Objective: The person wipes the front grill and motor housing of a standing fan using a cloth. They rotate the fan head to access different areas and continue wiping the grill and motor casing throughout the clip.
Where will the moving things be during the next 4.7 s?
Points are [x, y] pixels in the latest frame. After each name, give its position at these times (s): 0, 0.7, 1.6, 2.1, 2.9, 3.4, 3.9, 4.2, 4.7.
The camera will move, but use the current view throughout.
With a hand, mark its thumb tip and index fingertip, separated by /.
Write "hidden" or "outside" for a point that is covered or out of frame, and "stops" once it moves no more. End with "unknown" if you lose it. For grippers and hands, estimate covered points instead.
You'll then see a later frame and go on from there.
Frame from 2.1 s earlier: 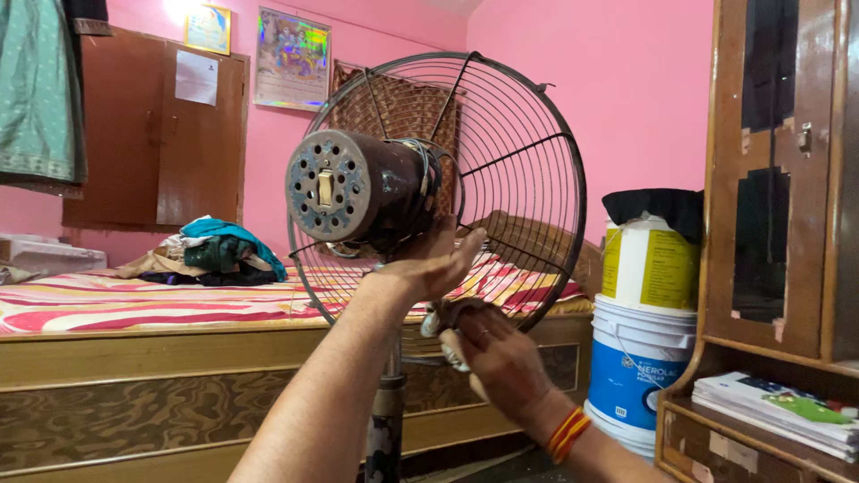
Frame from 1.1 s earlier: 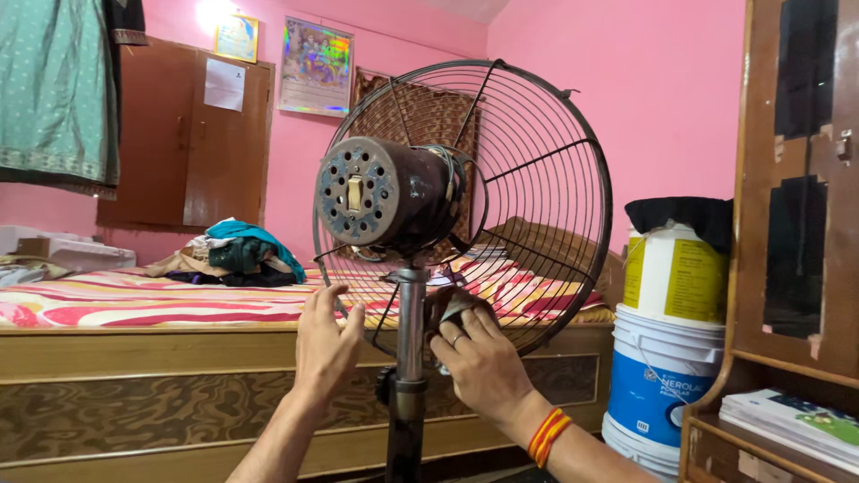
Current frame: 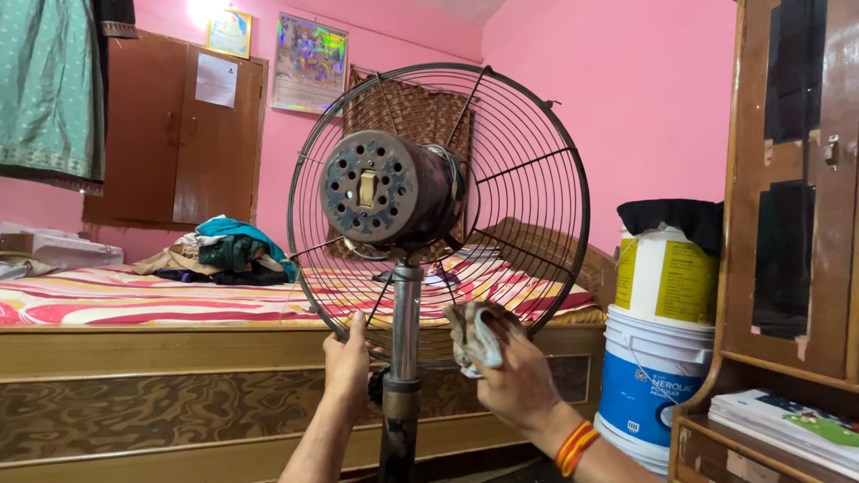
black metal standing fan: [419, 201] [418, 205] [416, 204] [429, 203] [464, 211] stops
dirty grey cloth: [475, 335] [508, 333] [512, 371] [507, 417] [520, 430] outside outside outside outside
left hand: [358, 314]/[362, 332] [359, 318]/[360, 330] [351, 315]/[334, 331] [429, 479]/outside [465, 468]/[413, 458] outside/[468, 482] outside outside outside
right hand: [479, 352]/[458, 327] [526, 348]/[514, 308] [511, 399]/[481, 364] [532, 389]/[512, 382] [553, 408]/[527, 400] outside/[488, 447] outside outside [508, 470]/outside

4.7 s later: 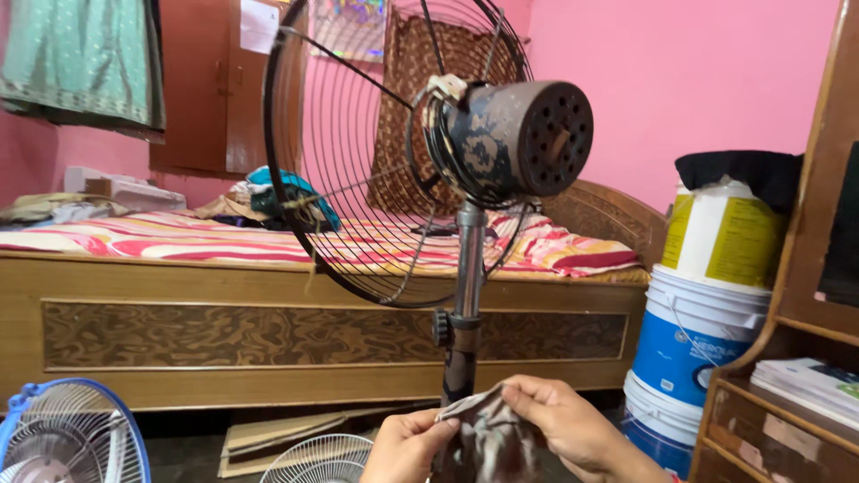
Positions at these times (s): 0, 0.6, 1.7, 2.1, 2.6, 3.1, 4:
dirty grey cloth: [489, 435] [485, 430] [475, 415] [511, 379] [377, 200] [420, 240] [452, 262]
left hand: [454, 425]/[464, 415] [446, 389]/[416, 406] [436, 397]/[445, 400] [392, 341]/[352, 322] [296, 234]/[340, 261] [296, 234]/[341, 265] [322, 265]/[357, 270]
right hand: [504, 391]/[494, 411] [501, 415]/[476, 413] [520, 406]/[508, 375] [521, 375]/[511, 328] [406, 226]/[374, 173] [412, 265]/[434, 223] [441, 270]/[465, 248]

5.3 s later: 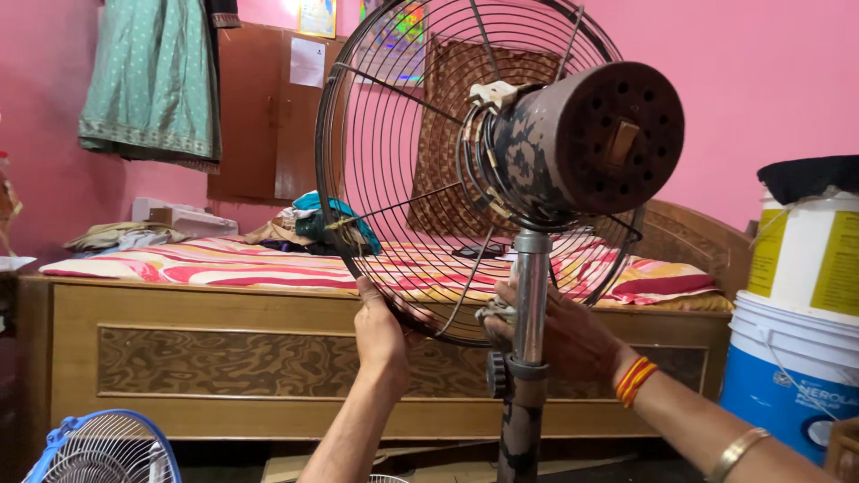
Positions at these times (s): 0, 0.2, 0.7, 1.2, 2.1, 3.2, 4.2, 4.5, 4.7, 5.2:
black metal standing fan: [517, 168] [515, 168] [512, 166] [511, 168] [526, 174] [527, 177] [531, 175] [530, 178] [532, 178] [524, 182]
dirty grey cloth: [499, 317] [501, 317] [493, 308] [505, 312] [443, 323] [423, 305] [404, 278] [408, 284] stops
left hand: [358, 279]/[403, 304] [358, 281]/[400, 304] [355, 280]/[397, 303] [356, 279]/[397, 303] [370, 275]/[394, 275] [352, 226]/[353, 228] [340, 238]/[333, 237] [357, 226]/[360, 235] [325, 207]/[344, 233] [313, 240]/[339, 262]
right hand: [517, 358]/[487, 315] [536, 337]/[498, 321] [520, 324]/[490, 293] [538, 319]/[507, 297] [445, 346]/[422, 311] [456, 296]/[422, 270] [361, 271]/[404, 182] [365, 271]/[424, 180] [362, 274]/[425, 181] [370, 274]/[428, 189]

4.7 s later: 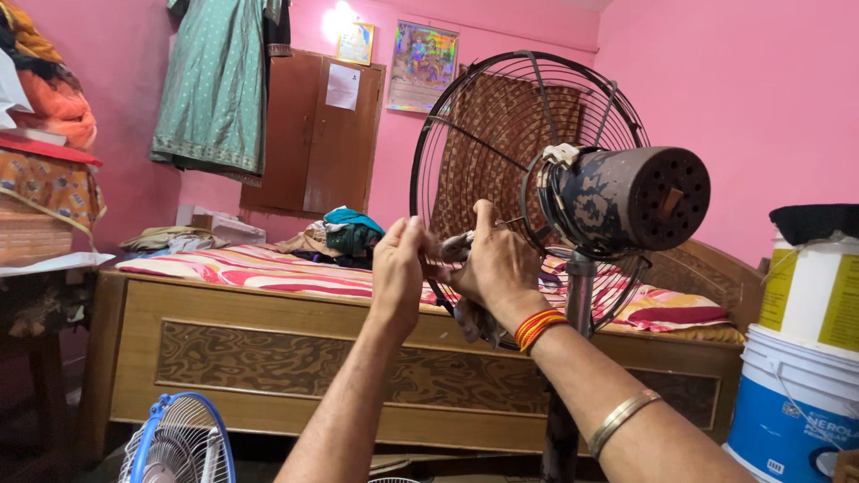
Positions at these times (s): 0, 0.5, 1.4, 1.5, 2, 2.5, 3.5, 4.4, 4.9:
dirty grey cloth: [467, 284] [466, 286] [447, 266] [470, 303] [445, 283] [437, 276] [479, 271] [493, 238] [520, 264]
left hand: [411, 222]/[423, 241] [396, 246]/[414, 263] [418, 239]/[431, 231] [419, 238]/[432, 231] [415, 236]/[429, 232] [417, 234]/[434, 238] [407, 234]/[438, 253] [408, 235]/[450, 270] [405, 233]/[447, 270]
right hand: [431, 274]/[483, 205] [434, 274]/[483, 211] [474, 277]/[454, 250] [494, 307]/[473, 279] [454, 307]/[450, 286] [456, 288]/[442, 265] [493, 282]/[484, 252] [513, 267]/[503, 232] [541, 290]/[537, 268]

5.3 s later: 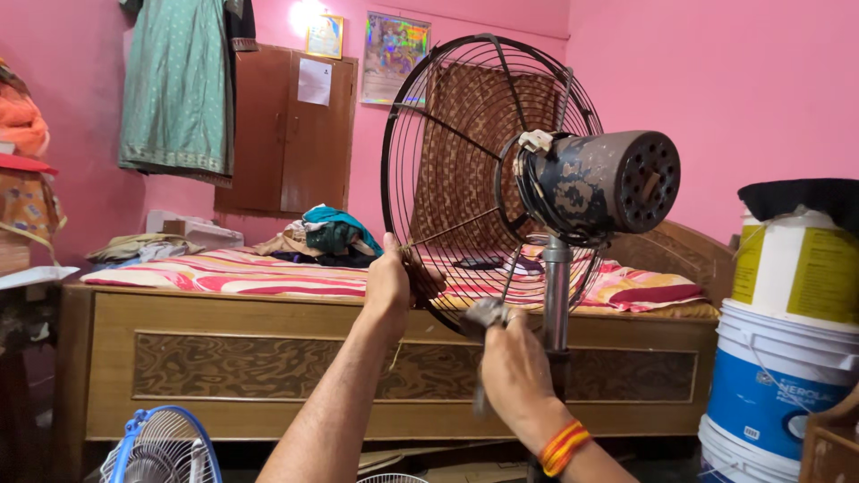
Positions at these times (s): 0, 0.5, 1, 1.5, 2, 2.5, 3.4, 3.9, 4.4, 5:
black metal standing fan: [542, 193] [545, 191] [546, 202] [549, 200] [546, 202] [544, 195] [540, 197] [535, 211] [541, 203] [542, 203]
dirty grey cloth: [483, 319] [486, 318] [416, 175] [409, 140] [401, 150] [409, 162] [418, 199] [431, 187] [444, 181] [451, 177]
left hand: [385, 233]/[432, 268] [383, 234]/[428, 268] [395, 236]/[414, 233] [397, 233]/[415, 232] [400, 230]/[419, 229] [399, 234]/[418, 230] [400, 235]/[415, 224] [420, 224]/[393, 232] [421, 214]/[394, 229] [427, 221]/[392, 231]
right hand: [499, 340]/[494, 322] [501, 336]/[495, 314] [446, 187]/[425, 150] [427, 146]/[398, 142] [420, 162]/[395, 171] [458, 180]/[399, 174] [441, 231]/[414, 186] [435, 218]/[444, 170] [461, 196]/[455, 162] [474, 186]/[471, 150]

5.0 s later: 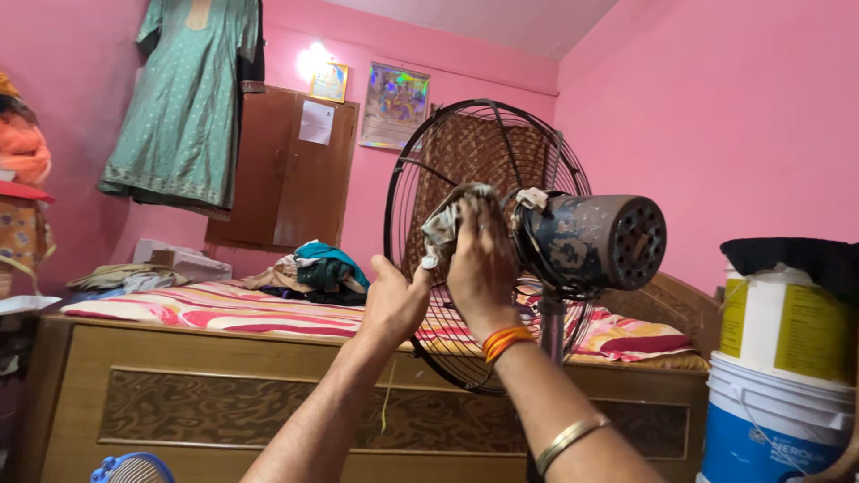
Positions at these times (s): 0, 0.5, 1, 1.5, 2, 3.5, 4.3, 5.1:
black metal standing fan: [540, 250] [544, 251] [551, 230] [546, 247] [547, 252] [546, 254] stops
dirty grey cloth: [451, 221] [463, 228] [462, 226] [456, 156] [494, 109] [475, 148] [466, 173] [499, 141]
left hand: [425, 263]/[389, 270] [429, 263]/[391, 269] [437, 239]/[392, 232] [449, 240]/[392, 203] [449, 249]/[391, 203] [447, 252]/[391, 206] [452, 252]/[392, 208] [439, 211]/[406, 200]
right hand: [473, 231]/[472, 197] [480, 248]/[487, 204] [486, 225]/[482, 205] [472, 174]/[456, 148] [485, 124]/[452, 118] [475, 165]/[485, 151] [461, 185]/[467, 162] [507, 102]/[514, 93]

